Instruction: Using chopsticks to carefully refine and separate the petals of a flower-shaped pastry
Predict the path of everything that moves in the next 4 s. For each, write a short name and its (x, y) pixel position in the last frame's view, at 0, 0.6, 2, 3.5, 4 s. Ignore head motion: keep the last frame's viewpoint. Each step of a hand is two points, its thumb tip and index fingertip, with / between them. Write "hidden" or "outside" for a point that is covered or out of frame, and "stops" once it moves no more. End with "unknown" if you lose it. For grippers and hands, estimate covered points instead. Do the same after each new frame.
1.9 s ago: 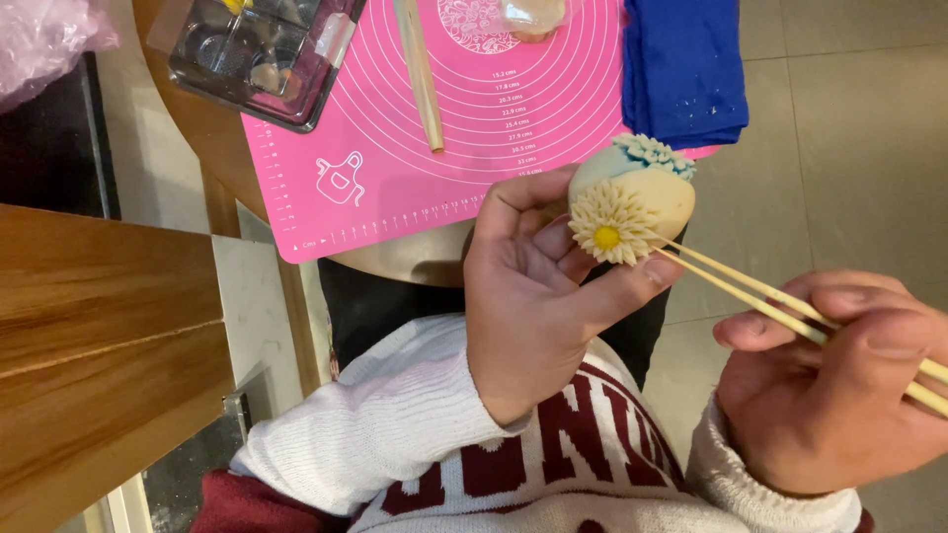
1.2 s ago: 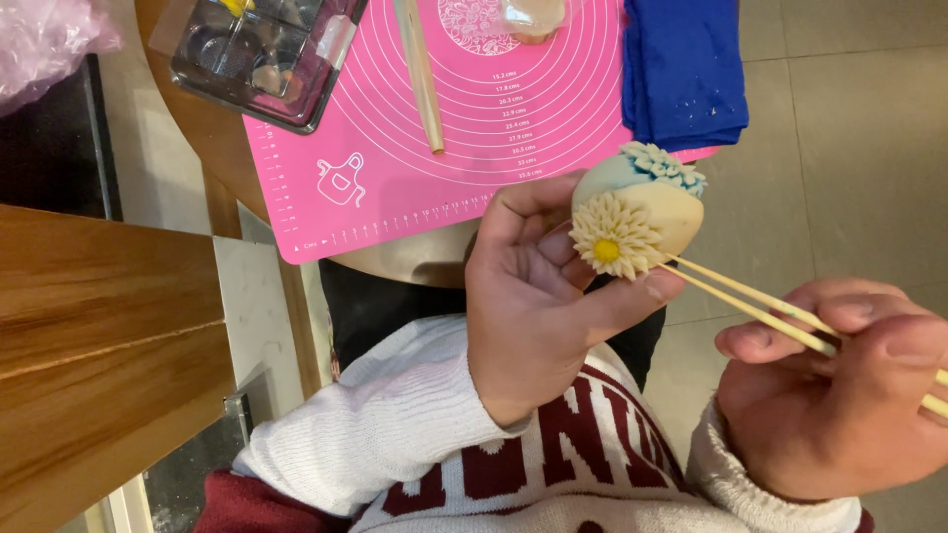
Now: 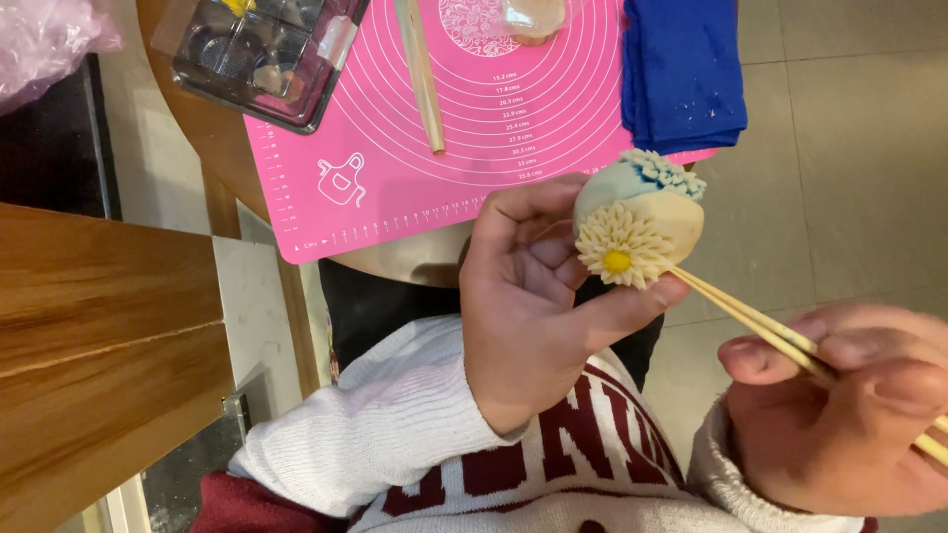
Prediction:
blue and cream flower pastry: (638, 219) (631, 216) (558, 208) (587, 185) (603, 183)
pair of wooden chopsticks: (807, 360) (808, 372) (756, 258) (795, 298) (787, 368)
left hand: (668, 298)/(579, 202) (658, 293)/(571, 202) (566, 259)/(527, 190) (604, 258)/(537, 188) (628, 263)/(548, 188)
right hand: (911, 356)/(826, 376) (811, 326)/(898, 380) (734, 206)/(733, 208) (890, 345)/(838, 271) (770, 321)/(838, 362)

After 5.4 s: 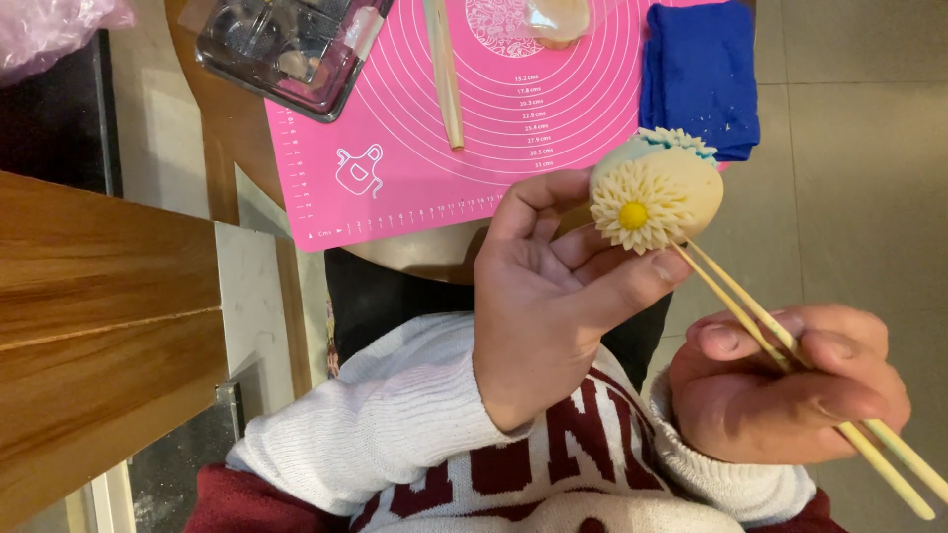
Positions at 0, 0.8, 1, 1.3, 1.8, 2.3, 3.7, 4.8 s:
blue and cream flower pastry: (656, 190) (661, 193) (661, 195) (660, 195) (653, 190) (654, 193) (662, 205) (668, 219)
pair of wooden chopsticks: (807, 376) (811, 377) (810, 382) (821, 383) (829, 364) (822, 366) (826, 379) (825, 399)
left hand: (669, 268)/(598, 193) (667, 274)/(604, 191) (662, 277)/(603, 191) (665, 275)/(600, 194) (667, 274)/(592, 196) (668, 277)/(589, 198) (674, 293)/(601, 205) (681, 308)/(599, 210)
right hand: (856, 406)/(829, 345) (786, 298)/(875, 405) (771, 311)/(877, 412) (836, 360)/(871, 354) (908, 361)/(863, 361) (901, 369)/(856, 360) (894, 369)/(864, 368) (855, 361)/(869, 408)

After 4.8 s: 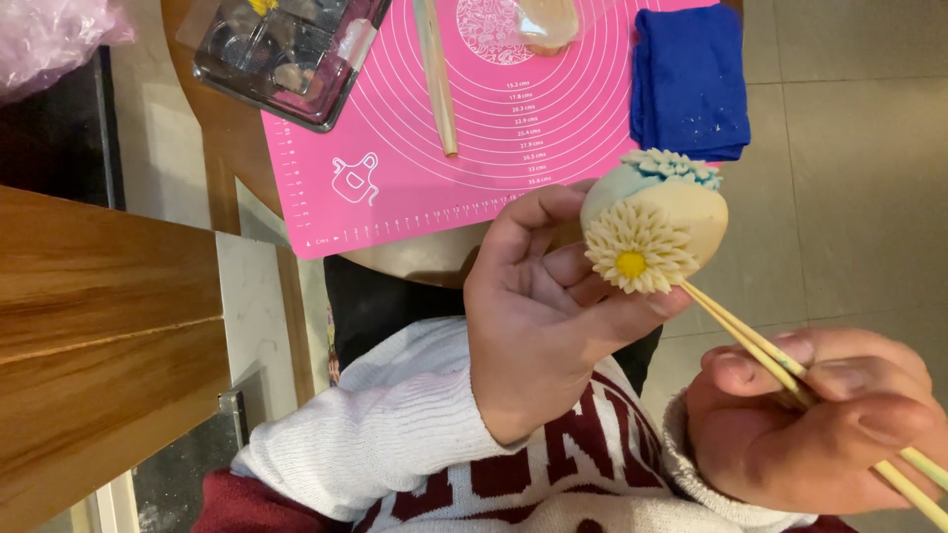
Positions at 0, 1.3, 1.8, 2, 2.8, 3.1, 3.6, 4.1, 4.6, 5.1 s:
blue and cream flower pastry: (655, 219) (631, 201) (582, 167) (566, 149) (595, 208) (612, 228) (615, 231) (617, 231) (607, 232) (595, 226)
pair of wooden chopsticks: (815, 394) (865, 316) (802, 180) (810, 204) (870, 367) (807, 392) (792, 394) (786, 395) (809, 395) (800, 363)
left hand: (669, 307)/(587, 212) (646, 285)/(571, 197) (604, 245)/(525, 167) (592, 224)/(503, 154) (594, 283)/(539, 195) (608, 310)/(552, 211) (614, 316)/(554, 217) (613, 319)/(554, 217) (609, 316)/(546, 217) (606, 308)/(534, 211)
right hand: (842, 356)/(858, 402) (868, 277)/(883, 296) (805, 146)/(787, 153) (806, 155)/(775, 164) (822, 336)/(906, 359) (782, 354)/(917, 421) (878, 473)/(841, 388) (854, 452)/(831, 377) (775, 335)/(902, 434) (894, 364)/(832, 363)

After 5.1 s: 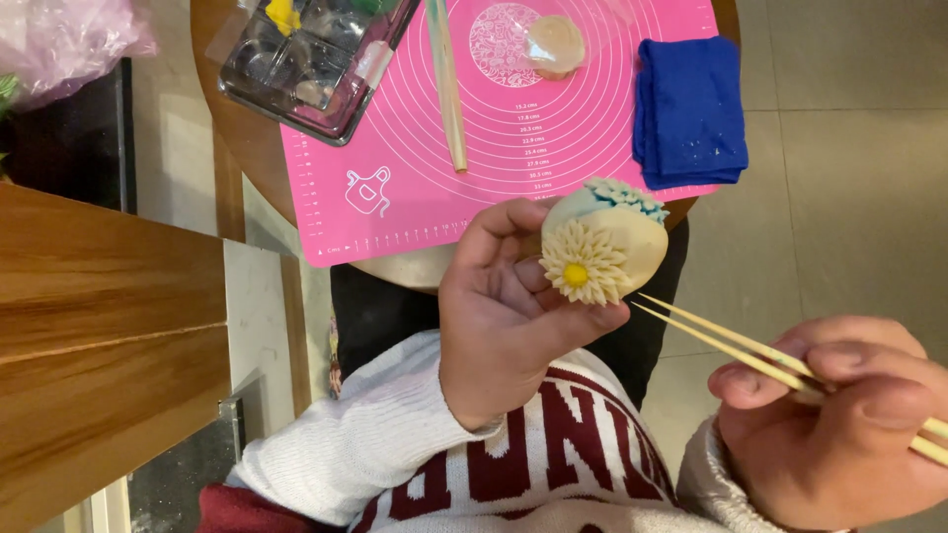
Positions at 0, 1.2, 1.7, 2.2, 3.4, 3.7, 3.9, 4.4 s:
blue and cream flower pastry: (604, 240) (609, 252) (619, 262) (627, 272) (618, 274) (613, 266) (596, 250) (577, 259)
pair of wooden chopsticks: (800, 376) (792, 388) (795, 402) (803, 411) (798, 439) (799, 433) (879, 319) (803, 200)
left hand: (614, 318)/(545, 225) (621, 334)/(549, 234) (629, 349)/(563, 239) (634, 361)/(570, 250) (618, 357)/(550, 253) (617, 350)/(547, 246) (592, 328)/(542, 224) (560, 315)/(547, 221)
right hand: (889, 378)/(831, 377) (824, 356)/(823, 372) (757, 330)/(860, 415) (753, 349)/(876, 436) (898, 492)/(799, 427) (873, 447)/(788, 416) (866, 311)/(905, 282) (799, 170)/(786, 179)

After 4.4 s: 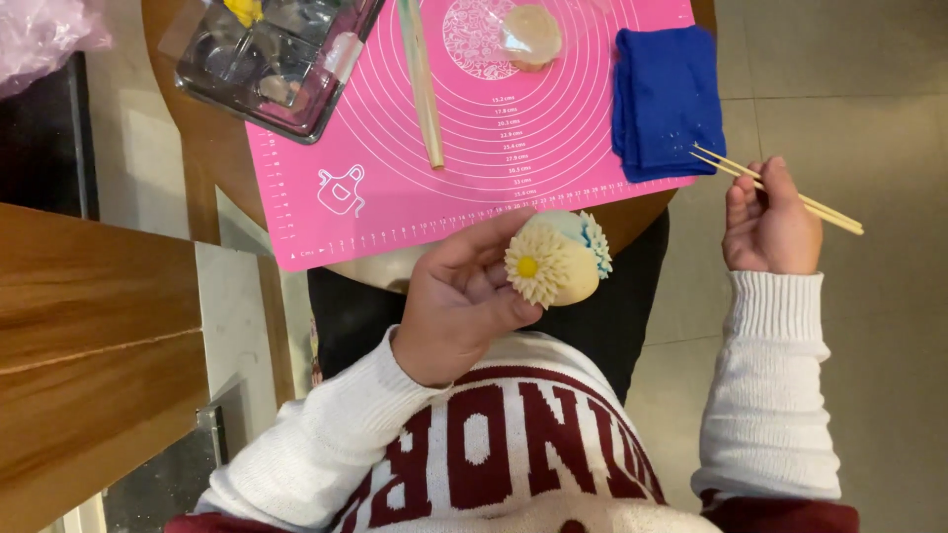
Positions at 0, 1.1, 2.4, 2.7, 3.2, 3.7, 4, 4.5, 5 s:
blue and cream flower pastry: (557, 258) (574, 297) (592, 336) (591, 337) (589, 339) (585, 332) (588, 335) stops
pair of wooden chopsticks: (779, 191) (863, 288) (781, 400) (777, 399) (773, 399) (789, 399) (792, 393) (784, 393) (774, 390)
left hand: (541, 315)/(526, 219) (542, 350)/(550, 247) (545, 368)/(580, 283) (545, 368)/(579, 284) (543, 365)/(579, 283) (541, 366)/(575, 278) (547, 374)/(574, 280) stops
right hand: (775, 160)/(762, 170) (899, 282)/(886, 262) (853, 403)/(796, 384) (844, 396)/(793, 384) (846, 404)/(791, 381) (836, 397)/(809, 380) (733, 383)/(815, 355) (783, 374)/(794, 371) (836, 374)/(784, 369)

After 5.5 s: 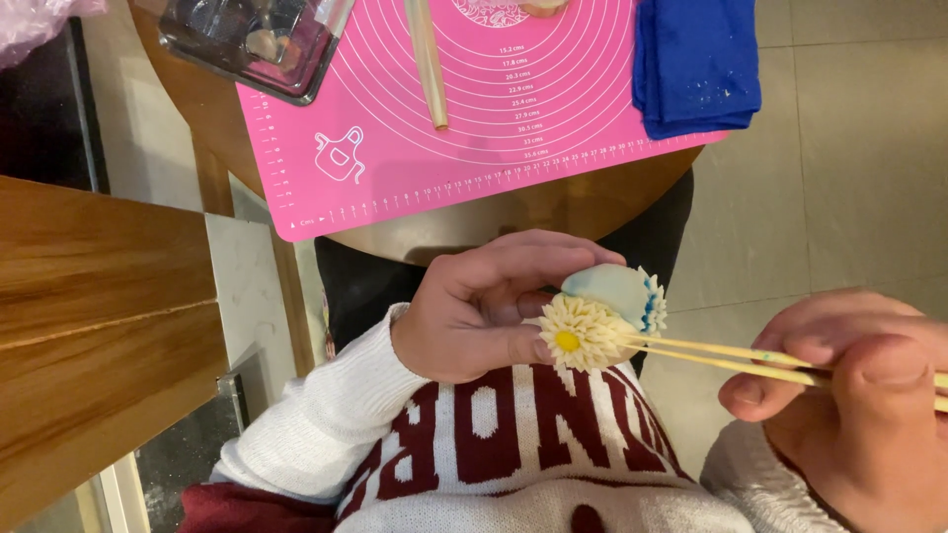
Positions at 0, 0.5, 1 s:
pair of wooden chopsticks: (807, 370) (805, 383) (805, 390)
right hand: (877, 337)/(790, 375) (818, 355)/(821, 358) (737, 359)/(867, 365)

